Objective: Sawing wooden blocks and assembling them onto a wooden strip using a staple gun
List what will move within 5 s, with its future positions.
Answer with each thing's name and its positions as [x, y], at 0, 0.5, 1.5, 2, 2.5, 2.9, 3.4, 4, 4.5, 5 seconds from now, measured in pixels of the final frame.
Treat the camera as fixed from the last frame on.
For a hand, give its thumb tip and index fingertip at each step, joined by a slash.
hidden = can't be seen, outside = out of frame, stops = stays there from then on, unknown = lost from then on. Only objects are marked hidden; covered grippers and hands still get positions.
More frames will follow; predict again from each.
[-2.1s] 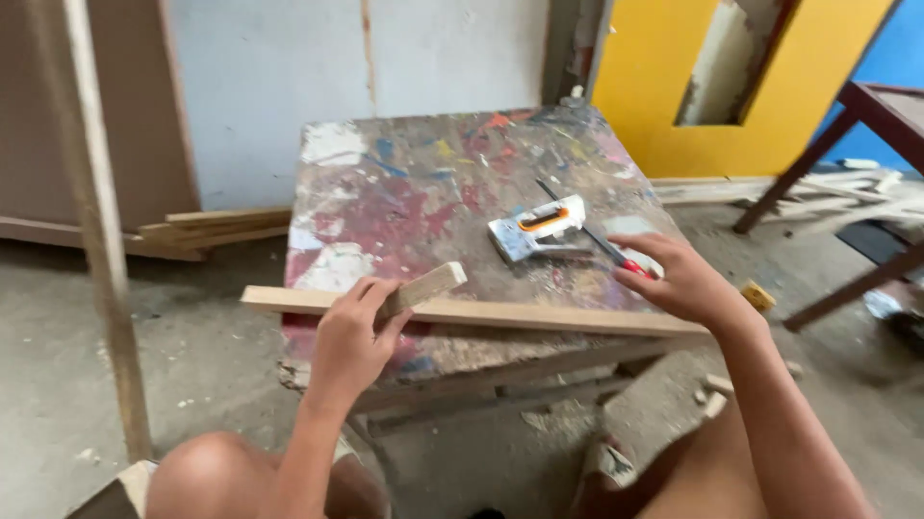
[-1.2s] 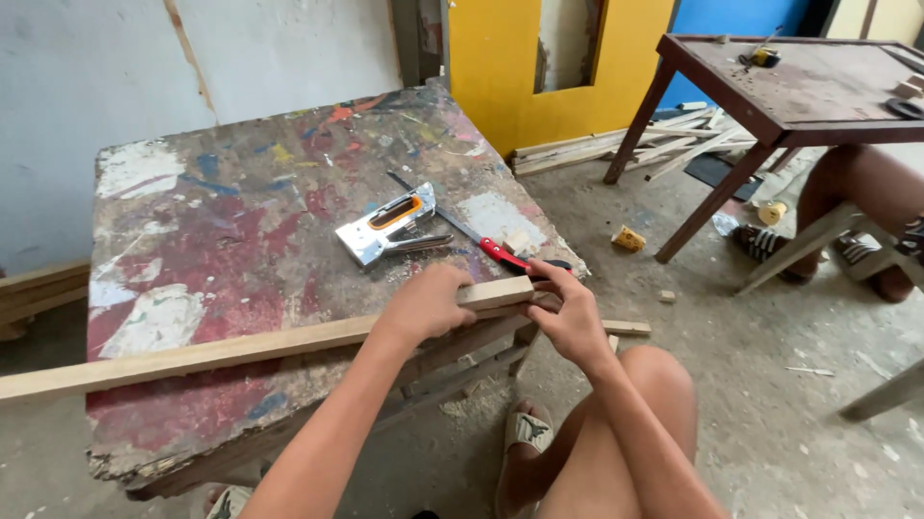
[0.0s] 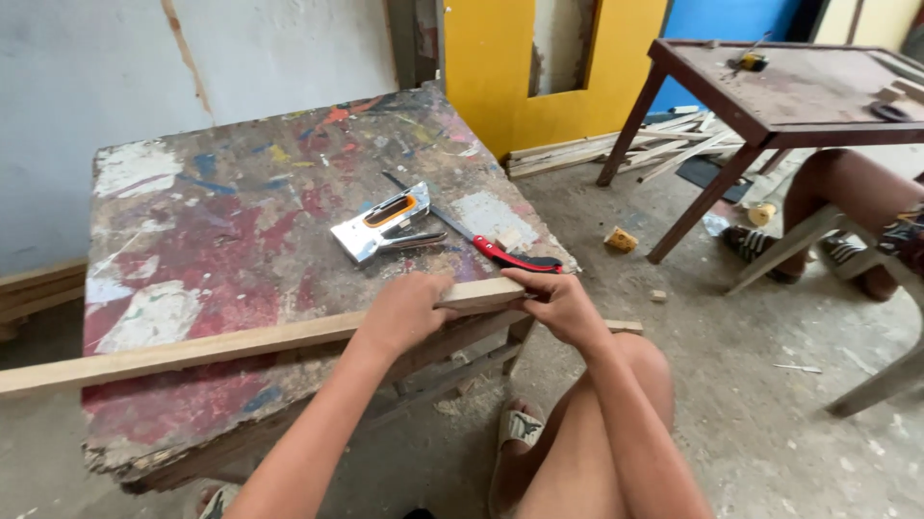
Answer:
short wooden block: [474, 293] [464, 297] [461, 296] [448, 298] [456, 297] stops
silver and orange staple gun: [384, 223] [384, 223] [384, 223] [384, 223] [376, 229] [376, 208] [332, 205] [500, 426] [485, 465] [435, 440]
left hand: [449, 313]/[446, 299] [436, 321]/[428, 289] [398, 321]/[393, 303] [390, 330]/[385, 289] [327, 292]/[312, 249] [313, 250]/[270, 211] [295, 255]/[325, 243] [459, 435]/[434, 441] [452, 469]/[434, 448] [432, 390]/[437, 370]
right hand: [512, 307]/[506, 272] [511, 306]/[508, 274] [514, 308]/[504, 275] [391, 248]/[371, 223] [408, 250]/[373, 226] [366, 213]/[373, 213] [402, 155]/[408, 119] [461, 513]/[481, 441] [487, 494]/[468, 409] [464, 472]/[484, 417]

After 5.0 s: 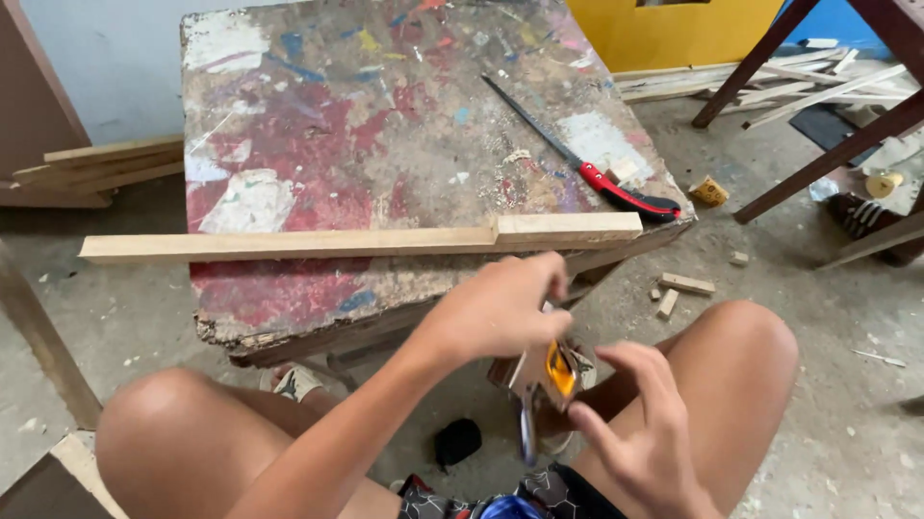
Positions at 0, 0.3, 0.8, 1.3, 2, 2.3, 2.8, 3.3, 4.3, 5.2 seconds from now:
short wooden block: [567, 226] [567, 226] [567, 226] [569, 226] [607, 251] [601, 250] [599, 243] [584, 226] [541, 233] [511, 225]
long wooden strip: [361, 242] [361, 242] [361, 242] [365, 245] [399, 274] [384, 272] [371, 271] [362, 256] [319, 281] [298, 280]
silver and orange staple gun: [546, 369] [569, 344] [585, 372] [589, 366] [571, 322] [557, 325] [590, 296] [636, 277] [618, 245] [627, 227]
left hand: [560, 320]/[559, 300] [557, 296]/[541, 293] [605, 303]/[564, 278] [514, 249]/[514, 213] [541, 273]/[552, 239] [529, 268]/[541, 236] [526, 254]/[547, 231] [531, 265]/[521, 223] [492, 275]/[488, 236] [457, 271]/[449, 230]
right hand: [574, 406]/[599, 355] [525, 382]/[594, 353] [582, 383]/[577, 373] [573, 378]/[552, 377] [559, 341]/[575, 362] [560, 338]/[564, 329] [596, 310]/[591, 292] [660, 298]/[649, 282] [661, 253]/[648, 254] [660, 240]/[641, 237]

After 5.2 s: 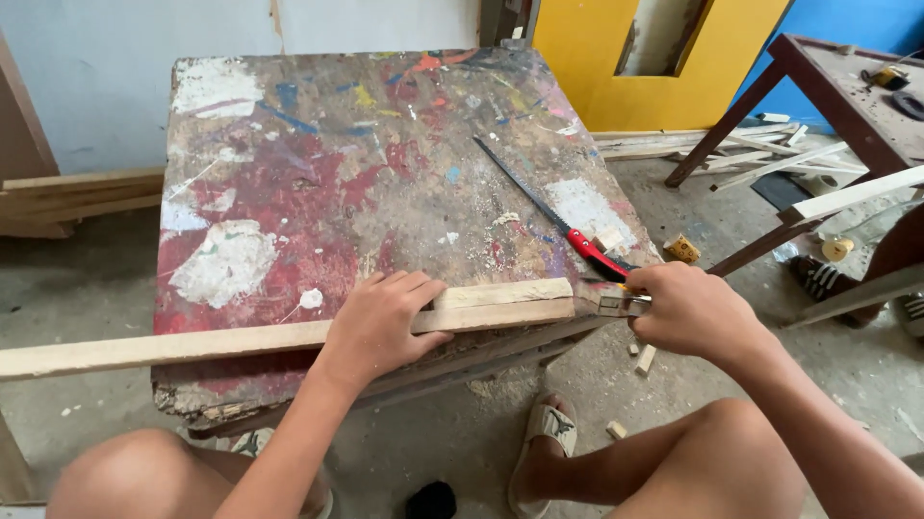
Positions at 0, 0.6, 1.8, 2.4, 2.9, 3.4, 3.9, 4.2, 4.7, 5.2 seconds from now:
short wooden block: [502, 293] [503, 292] [483, 299] [487, 305] [467, 303] hidden hidden hidden [483, 298] [495, 295]
silver and orange staple gun: [618, 301] [595, 288] [467, 292] [477, 287] [474, 286] [465, 294] [462, 295] [469, 289] [567, 259] [570, 280]
left hand: [446, 338]/[440, 296] [455, 343]/[443, 281] [448, 340]/[433, 302] [448, 341]/[436, 304] [443, 339]/[428, 304] [446, 340]/[423, 312] [450, 346]/[424, 309] [447, 342]/[418, 310] [452, 346]/[421, 301] [446, 341]/[432, 299]
right hand: [652, 320]/[633, 313] [634, 300]/[635, 304] [480, 311]/[503, 305] [488, 320]/[505, 299] [481, 328]/[503, 305] [465, 331]/[483, 320] [455, 331]/[463, 320] [468, 329]/[483, 312] [589, 291]/[598, 291] [588, 308]/[566, 297]

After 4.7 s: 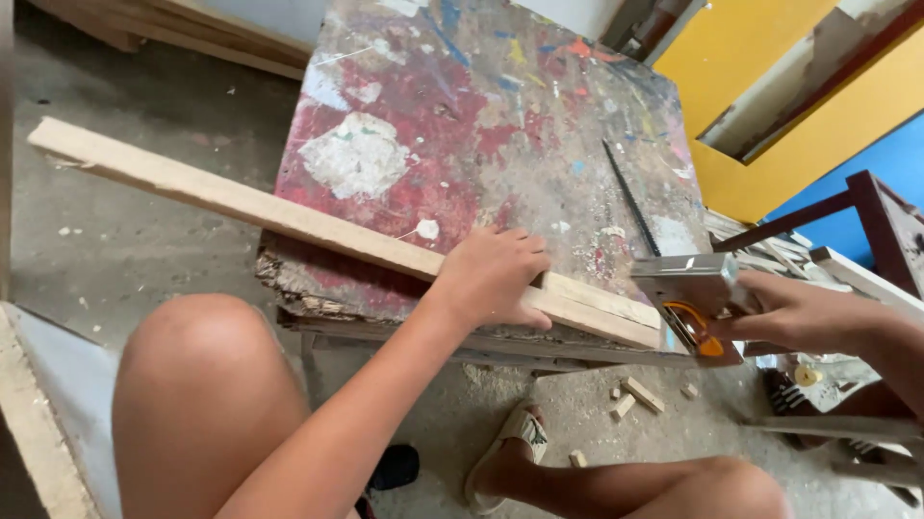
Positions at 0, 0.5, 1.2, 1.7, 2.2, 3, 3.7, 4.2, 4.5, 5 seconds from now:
silver and orange staple gun: [693, 296] [691, 316] [650, 310] [619, 307] [618, 303] [614, 294] [614, 298] [611, 297] [611, 300] [651, 299]
left hand: [548, 331]/[530, 276] [541, 324]/[541, 278] [569, 329]/[556, 304] [569, 332]/[555, 304] [566, 332]/[554, 303] [564, 329]/[554, 298] [562, 327]/[555, 301] [563, 331]/[560, 298] [563, 329]/[551, 304] [563, 337]/[556, 296]
right hand: [707, 333]/[712, 337] [704, 349]/[676, 330] [655, 340]/[656, 338] [641, 335]/[658, 334] [629, 331]/[659, 327] [629, 324]/[655, 323] [624, 341]/[655, 327] [605, 334]/[585, 310] [603, 338]/[584, 300] [660, 337]/[698, 329]

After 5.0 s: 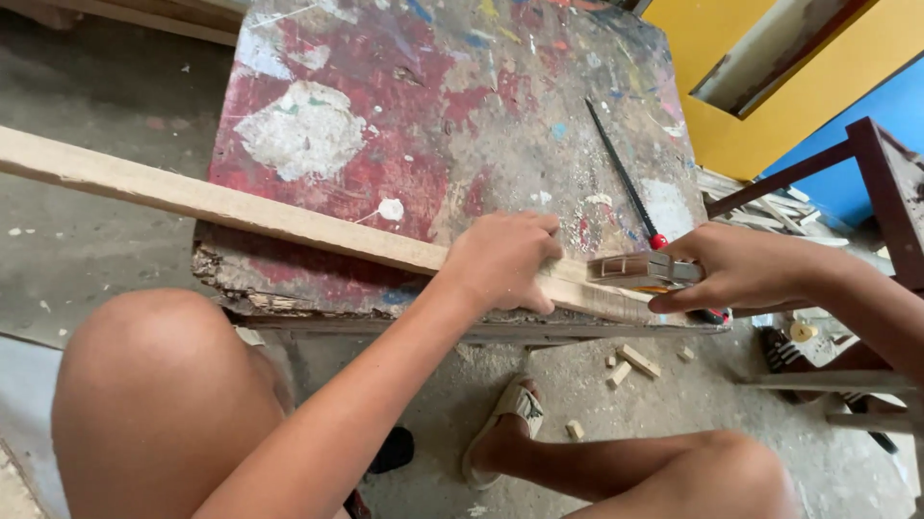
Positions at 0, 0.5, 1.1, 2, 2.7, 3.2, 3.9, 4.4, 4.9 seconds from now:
silver and orange staple gun: [642, 271] [627, 284] [623, 279] [629, 280] [625, 280] [629, 279] [681, 286] [671, 292] [656, 290]
right hand: [653, 312]/[694, 302] [637, 326]/[666, 312] [636, 325]/[658, 305] [643, 325]/[676, 305] [626, 324]/[632, 300] [622, 320]/[604, 282] [683, 329]/[715, 324] [677, 331]/[729, 321] [671, 332]/[701, 319]

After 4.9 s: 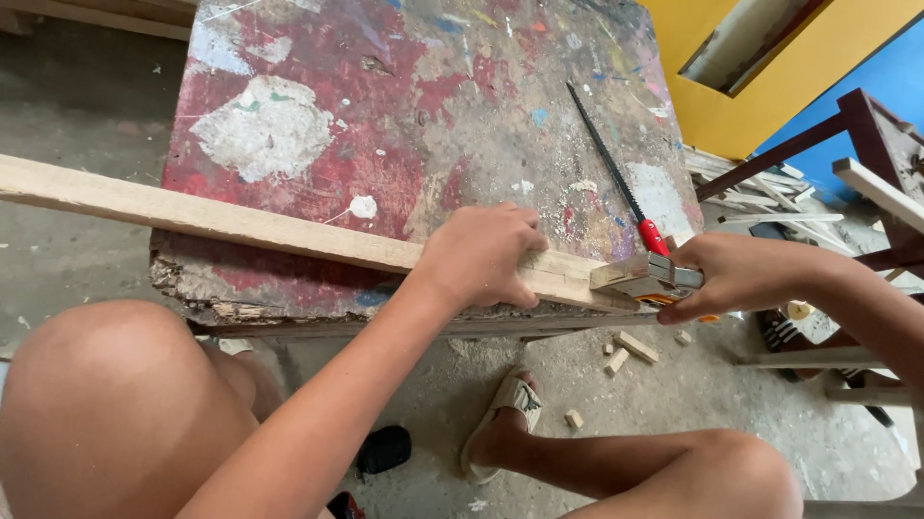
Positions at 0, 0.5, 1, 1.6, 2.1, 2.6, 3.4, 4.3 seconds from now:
silver and orange staple gun: [644, 278] [639, 277] [648, 275] [644, 276] [643, 281] [707, 289] [667, 280] [643, 266]
left hand: [532, 306]/[512, 276] [536, 311]/[522, 274] [536, 311]/[533, 258] [537, 310]/[519, 273] [534, 308]/[516, 275] [537, 309]/[515, 273] [568, 301]/[546, 246] [560, 297]/[551, 238]
right hand: [660, 321]/[691, 306] [642, 321]/[643, 303] [649, 306]/[628, 287] [640, 310]/[621, 282] [638, 307]/[616, 279] [707, 323]/[681, 291] [682, 316]/[694, 310] [646, 304]/[677, 296]

